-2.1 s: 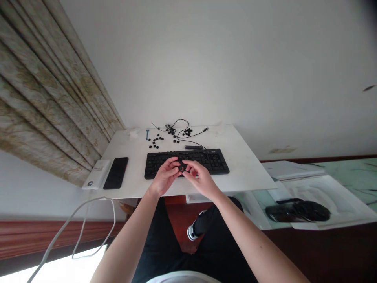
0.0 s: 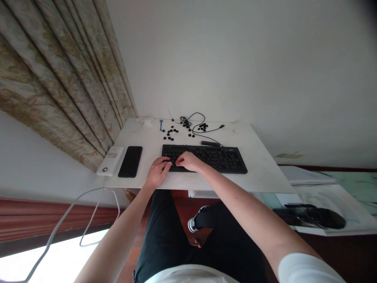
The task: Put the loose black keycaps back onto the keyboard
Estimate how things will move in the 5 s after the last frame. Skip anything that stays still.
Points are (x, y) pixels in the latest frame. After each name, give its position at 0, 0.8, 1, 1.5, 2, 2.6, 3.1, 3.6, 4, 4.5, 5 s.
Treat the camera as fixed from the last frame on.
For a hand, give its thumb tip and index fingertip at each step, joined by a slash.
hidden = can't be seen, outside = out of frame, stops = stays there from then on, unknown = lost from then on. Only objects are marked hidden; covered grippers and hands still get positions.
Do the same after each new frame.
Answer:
left hand: (170, 164)/(173, 167) (171, 164)/(174, 166) (172, 164)/(174, 166) (168, 151)/(170, 149) (181, 138)/(179, 138) (192, 149)/(184, 147) (184, 144)/(183, 139) unknown
right hand: (177, 166)/(175, 166) (177, 167)/(178, 164) (177, 167)/(179, 165) (235, 154)/(237, 163) (233, 157)/(233, 163) stops

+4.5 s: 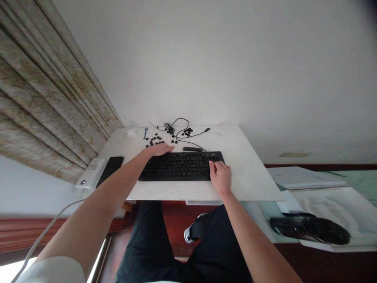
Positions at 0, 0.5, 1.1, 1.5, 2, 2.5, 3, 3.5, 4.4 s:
black keycap: hidden hidden (164, 146) (170, 144) (170, 162) (202, 167) (209, 168) (205, 173) (203, 173)
left hand: (174, 148)/(170, 155) (160, 148)/(161, 145) (164, 148)/(166, 148) (168, 142)/(172, 146) (168, 160)/(175, 165) (177, 175)/(178, 176) (195, 180)/(199, 178) stops
right hand: (211, 163)/(212, 171) (209, 163)/(211, 171) (208, 164)/(210, 171) (209, 164)/(210, 171) (172, 165)/(171, 161) (200, 167)/(205, 166) (207, 168)/(209, 167) (203, 173)/(204, 174) (203, 175)/(202, 175)

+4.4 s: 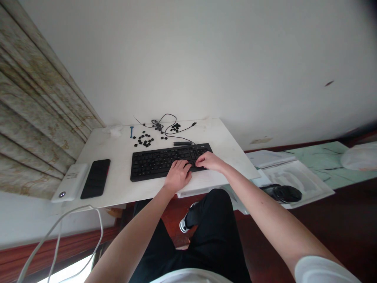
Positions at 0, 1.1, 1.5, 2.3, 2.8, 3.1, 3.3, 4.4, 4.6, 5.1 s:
black keycap: (162, 138) (162, 138) (162, 138) (165, 137) (167, 136) (170, 153) (170, 158) (180, 164) (177, 163) (199, 157)
left hand: (191, 173)/(194, 168) (189, 172)/(192, 166) (186, 168)/(188, 163) (167, 139)/(169, 142) (166, 137)/(166, 135) (168, 153)/(170, 152) (168, 158)/(171, 158) (159, 168)/(159, 165) (161, 169)/(160, 165) (165, 170)/(164, 165)
right hand: (196, 166)/(195, 166) (197, 155)/(204, 157) (220, 151)/(221, 159) (218, 150)/(216, 158) (217, 150)/(216, 158) (183, 156)/(182, 151) (172, 163)/(168, 155) (177, 167)/(178, 164) (176, 167)/(177, 163) (197, 158)/(200, 157)

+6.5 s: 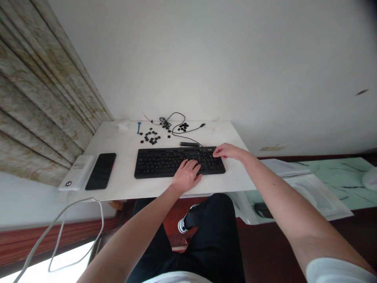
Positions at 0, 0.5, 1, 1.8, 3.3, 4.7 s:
black keycap: hidden hidden hidden hidden (171, 170) (163, 165)
left hand: (201, 175)/(201, 167) (201, 175)/(201, 167) (200, 173)/(201, 167) (160, 139)/(161, 140) (170, 172)/(170, 166) (151, 177)/(151, 167)
right hand: (212, 158)/(215, 155) (211, 159)/(219, 152) (227, 153)/(226, 162) (228, 156)/(223, 162) (172, 174)/(169, 171) (163, 168)/(162, 169)

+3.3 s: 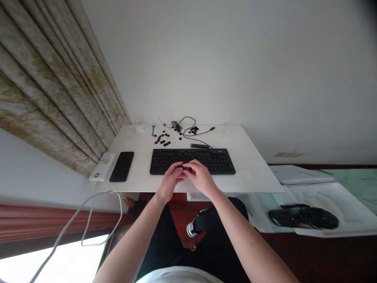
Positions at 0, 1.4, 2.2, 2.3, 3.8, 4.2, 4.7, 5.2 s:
black keycap: (183, 167) (175, 164) (176, 165) (176, 165) hidden hidden hidden hidden
left hand: (182, 169)/(182, 163) (165, 173)/(165, 165) (163, 171)/(162, 162) (164, 171)/(162, 162) (165, 143)/(167, 143) (168, 144)/(169, 144) (169, 144)/(170, 145) (170, 140)/(169, 137)
right hand: (184, 171)/(181, 168) (176, 166)/(175, 167) (173, 169)/(177, 162) (173, 168)/(176, 162) (213, 159)/(215, 159) stops

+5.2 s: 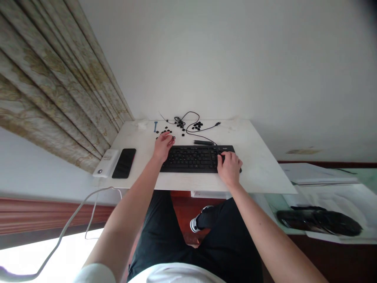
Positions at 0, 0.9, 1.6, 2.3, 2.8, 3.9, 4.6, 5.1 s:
black keycap: (173, 138) (171, 161) (207, 154) (172, 154) (172, 154) hidden hidden hidden
black keycap: hidden hidden hidden hidden hidden hidden (172, 139) (180, 136)
left hand: (171, 136)/(170, 133) (171, 161)/(169, 152) (157, 162)/(158, 158) (168, 164)/(167, 157) (169, 164)/(167, 157) (168, 163)/(167, 157) (170, 142)/(172, 139) (179, 138)/(181, 138)
right hand: (219, 157)/(220, 156) (172, 167)/(171, 162) (206, 156)/(207, 154) (172, 155)/(171, 156) (173, 156)/(172, 155) (187, 151)/(189, 154) (209, 157)/(208, 160) (210, 156)/(209, 160)

